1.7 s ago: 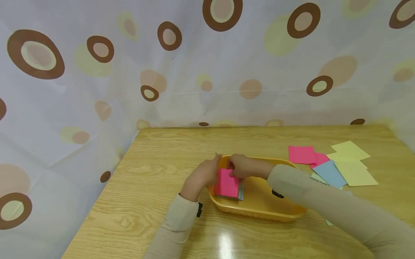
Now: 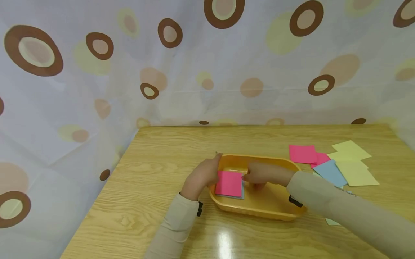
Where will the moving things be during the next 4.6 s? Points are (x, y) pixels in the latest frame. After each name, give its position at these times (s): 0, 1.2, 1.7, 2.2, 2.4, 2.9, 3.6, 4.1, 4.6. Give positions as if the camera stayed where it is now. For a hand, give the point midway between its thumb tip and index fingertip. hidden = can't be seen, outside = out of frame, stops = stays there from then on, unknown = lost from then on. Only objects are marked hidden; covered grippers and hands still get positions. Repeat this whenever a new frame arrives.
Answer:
blue sticky note pad: (344, 200) (344, 200) (345, 204) (350, 200) (348, 185) (268, 166) (230, 179) (229, 182) (230, 183)
right hand: (249, 177) (311, 162) (332, 198) (332, 185) (327, 167) (275, 154) (241, 168) (240, 172) (238, 173)

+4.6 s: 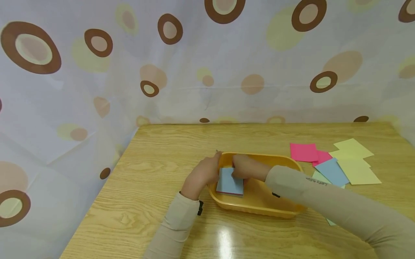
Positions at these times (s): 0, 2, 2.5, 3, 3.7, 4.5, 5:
yellow sticky note pad: (359, 172) hidden (363, 172) (370, 162) (288, 150) (232, 178) (230, 179)

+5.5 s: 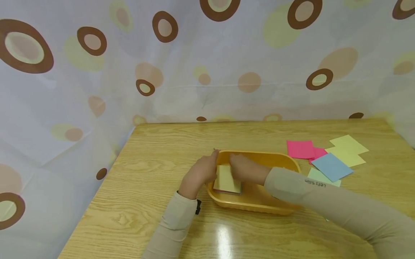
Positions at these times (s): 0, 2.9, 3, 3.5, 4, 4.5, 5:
blue sticky note pad: (332, 167) (335, 146) (330, 139) (270, 151) (233, 175) (228, 178) (227, 179)
right hand: (237, 166) (343, 138) (337, 135) (279, 145) (242, 165) (237, 167) (236, 169)

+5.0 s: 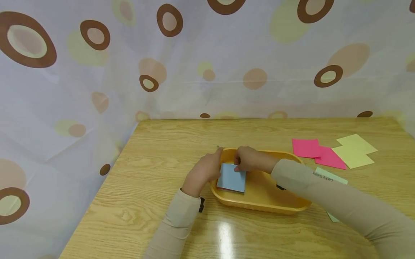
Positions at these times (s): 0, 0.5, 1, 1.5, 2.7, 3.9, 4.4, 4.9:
blue sticky note pad: (231, 178) (232, 178) (231, 177) (227, 177) (223, 181) (228, 177) (231, 177) (231, 177)
right hand: (240, 168) (240, 166) (233, 173) (233, 178) (225, 177) (238, 180) (241, 167) (298, 133)

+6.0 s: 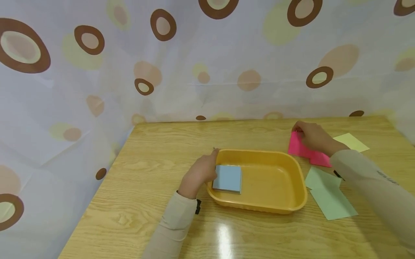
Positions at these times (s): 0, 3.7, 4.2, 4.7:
pink sticky note pad: (301, 145) (254, 185) stops

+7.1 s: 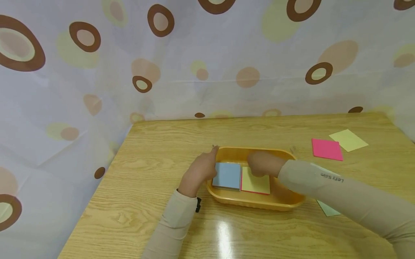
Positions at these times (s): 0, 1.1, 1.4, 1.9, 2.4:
right hand: (258, 166) (255, 183) stops

